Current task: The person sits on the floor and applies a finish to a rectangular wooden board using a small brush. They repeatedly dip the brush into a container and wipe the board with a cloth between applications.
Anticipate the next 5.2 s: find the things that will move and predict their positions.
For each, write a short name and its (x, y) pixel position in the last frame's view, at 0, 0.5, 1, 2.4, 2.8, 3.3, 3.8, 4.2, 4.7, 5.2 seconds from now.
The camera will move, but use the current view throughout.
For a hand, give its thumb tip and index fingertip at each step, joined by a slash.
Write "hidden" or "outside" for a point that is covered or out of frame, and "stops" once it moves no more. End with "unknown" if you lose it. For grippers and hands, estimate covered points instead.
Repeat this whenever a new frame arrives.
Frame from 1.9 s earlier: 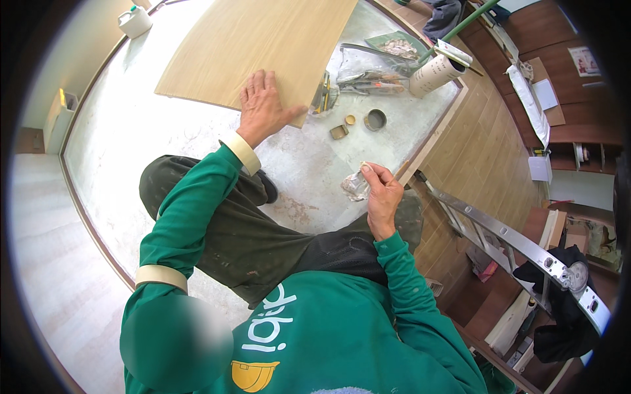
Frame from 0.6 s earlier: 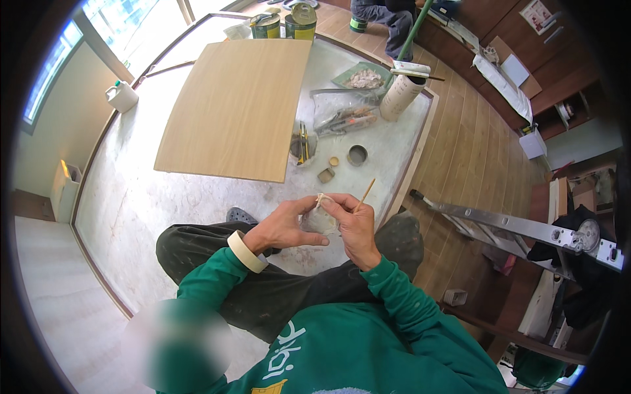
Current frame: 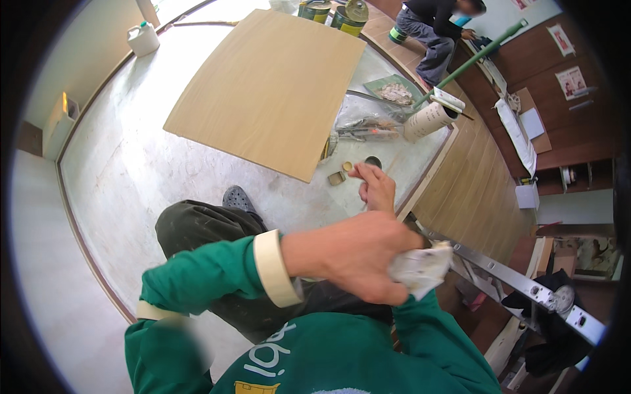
thin wooden-handled paintbrush: (374, 155) (364, 115) (367, 110) (375, 67) stops
stained white cloth: (419, 269) (428, 203) (430, 191) (425, 165) stops
left hand: (393, 284)/(394, 262) (408, 227)/(393, 201) (404, 216)/(395, 191) (406, 188)/(396, 168) (407, 191)/(396, 169) (406, 190)/(396, 168) stops
right hand: (361, 161)/(355, 166) (345, 105)/(342, 113) (349, 99)/(345, 105) (362, 75)/(360, 78) stops

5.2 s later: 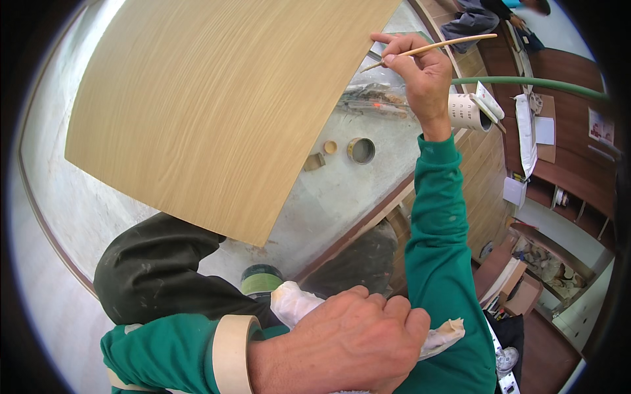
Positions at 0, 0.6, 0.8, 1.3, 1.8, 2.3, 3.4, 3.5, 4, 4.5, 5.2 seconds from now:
thin wooden-handled paintbrush: (426, 48) (419, 60) (419, 59) (421, 58) (423, 56) (426, 50) (426, 54) (423, 54) (433, 97) (358, 115) (369, 238)
stained white cloth: (440, 339) (440, 337) (440, 337) (440, 337) (440, 337) (440, 336) (439, 334) (438, 334) (422, 345) (386, 341) (352, 330)
left hand: (389, 359)/(391, 339) (390, 351)/(389, 337) (389, 351)/(389, 337) (390, 350)/(389, 336) (385, 351)/(386, 338) (384, 352)/(386, 336) (389, 350)/(388, 335) (388, 351)/(388, 335) (377, 364)/(383, 338) (362, 352)/(374, 332) (344, 350)/(336, 325)
right hand: (390, 56)/(388, 58) (379, 68)/(378, 71) (381, 65)/(378, 68) (382, 65)/(381, 68) (384, 60)/(380, 58) (387, 53)/(383, 53) (388, 57)/(386, 58) (386, 58)/(383, 59) (411, 91)/(403, 74) (338, 130)/(330, 90) (346, 229)/(341, 222)

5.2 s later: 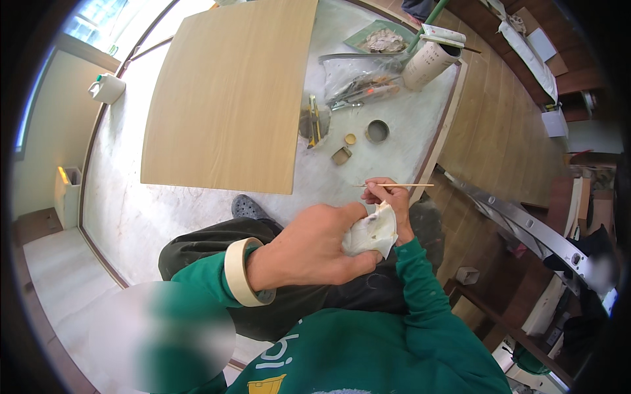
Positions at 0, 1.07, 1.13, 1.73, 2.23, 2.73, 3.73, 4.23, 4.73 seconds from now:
thin wooden-handled paintbrush: (396, 185) (328, 115) (327, 118) (390, 180) (391, 162) (363, 161) (366, 166) (390, 146) (357, 83)
stained white cloth: (372, 232) (408, 262) (406, 260) (399, 275) (389, 258) (392, 245) (388, 238) (401, 228) (423, 222)
left hand: (370, 257)/(356, 233) (393, 284)/(381, 260) (388, 281)/(377, 258) (381, 297)/(370, 273) (382, 281)/(365, 259) (384, 266)/(366, 250) (383, 258)/(362, 244) (389, 253)/(372, 235) (409, 256)/(386, 234)
right hand: (372, 183)/(367, 181) (299, 121)/(313, 138) (301, 127)/(317, 143) (373, 178)/(366, 180) (379, 160)/(374, 157) (354, 159)/(352, 155) (358, 164)/(357, 162) (377, 143)/(372, 140) (339, 91)/(327, 94)

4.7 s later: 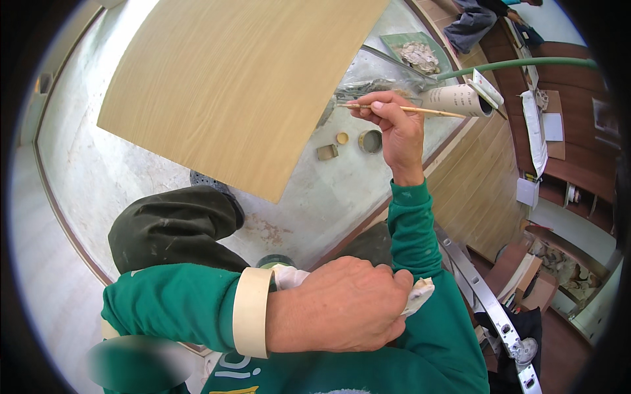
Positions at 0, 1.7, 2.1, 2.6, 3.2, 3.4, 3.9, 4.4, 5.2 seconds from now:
thin wooden-handled paintbrush: (402, 108) (391, 102) (392, 98) (392, 99) (397, 92) (394, 96) (393, 93) (397, 89) (400, 82)
stained white cloth: (418, 296) (411, 291) (411, 288) (411, 288) (410, 287) stops
left hand: (394, 322)/(378, 294) (391, 317)/(370, 291) (391, 315)/(370, 289) (392, 315)/(370, 289) (391, 313)/(368, 289) (391, 314)/(367, 289) (392, 313)/(369, 288) stops
right hand: (378, 105)/(362, 101) (364, 96)/(349, 93) (365, 93)/(351, 89) (365, 94)/(352, 90) (373, 85)/(359, 81) (370, 90)/(357, 86) (368, 87)/(355, 84) (373, 82)/(360, 77) (380, 76)/(367, 71)

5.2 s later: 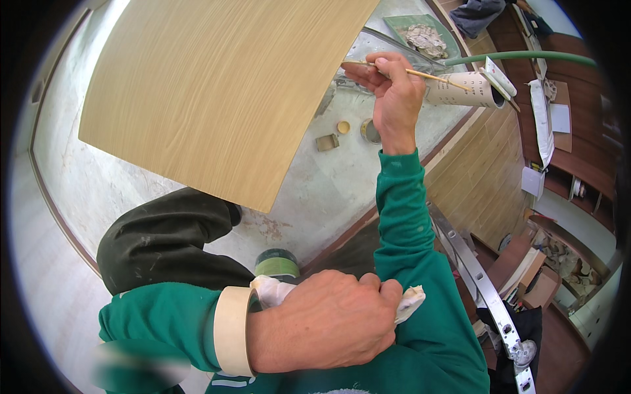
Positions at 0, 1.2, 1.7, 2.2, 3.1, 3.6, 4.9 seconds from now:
thin wooden-handled paintbrush: (407, 71) (415, 61) (385, 124) (382, 120) (383, 117) (386, 108) (367, 147)
right hand: (384, 63)/(370, 57) (390, 49)/(375, 44) (357, 118)/(342, 118) (352, 114)/(337, 111) (353, 112)/(338, 107) (358, 101)/(342, 100) (338, 142)/(325, 140)

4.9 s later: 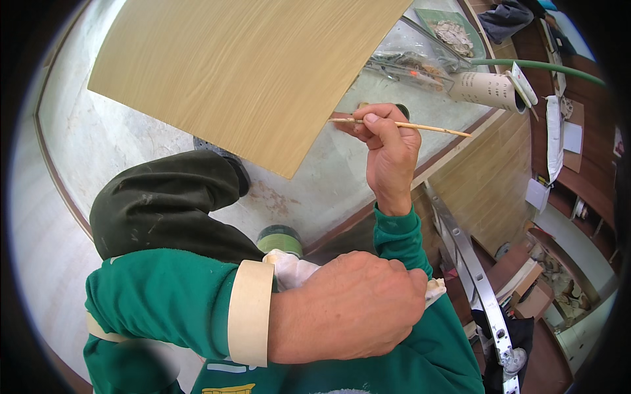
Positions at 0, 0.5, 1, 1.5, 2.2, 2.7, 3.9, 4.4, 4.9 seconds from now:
thin wooden-handled paintbrush: (400, 124) (404, 121) (405, 117) (412, 107) (421, 96) (427, 85) (341, 123) (341, 119) (346, 124)
stained white cloth: (434, 291) (434, 291) (434, 291) (434, 289) (434, 287) (431, 288) (187, 60) (235, 9) (231, 14)
left hand: (403, 317)/(386, 292) (403, 319)/(387, 293) (404, 321)/(386, 292) (397, 307)/(385, 293) (404, 323)/(388, 288) (401, 315)/(387, 288) (292, 54)/(324, 45) (329, 29)/(360, 28) (318, 41)/(354, 39)
right hand: (372, 115)/(358, 112) (374, 111)/(361, 105) (375, 107)/(361, 102) (387, 95)/(368, 90) (394, 83)/(376, 77) (400, 70)/(385, 64) (319, 129)/(304, 112) (319, 124)/(297, 102) (326, 123)/(302, 107)

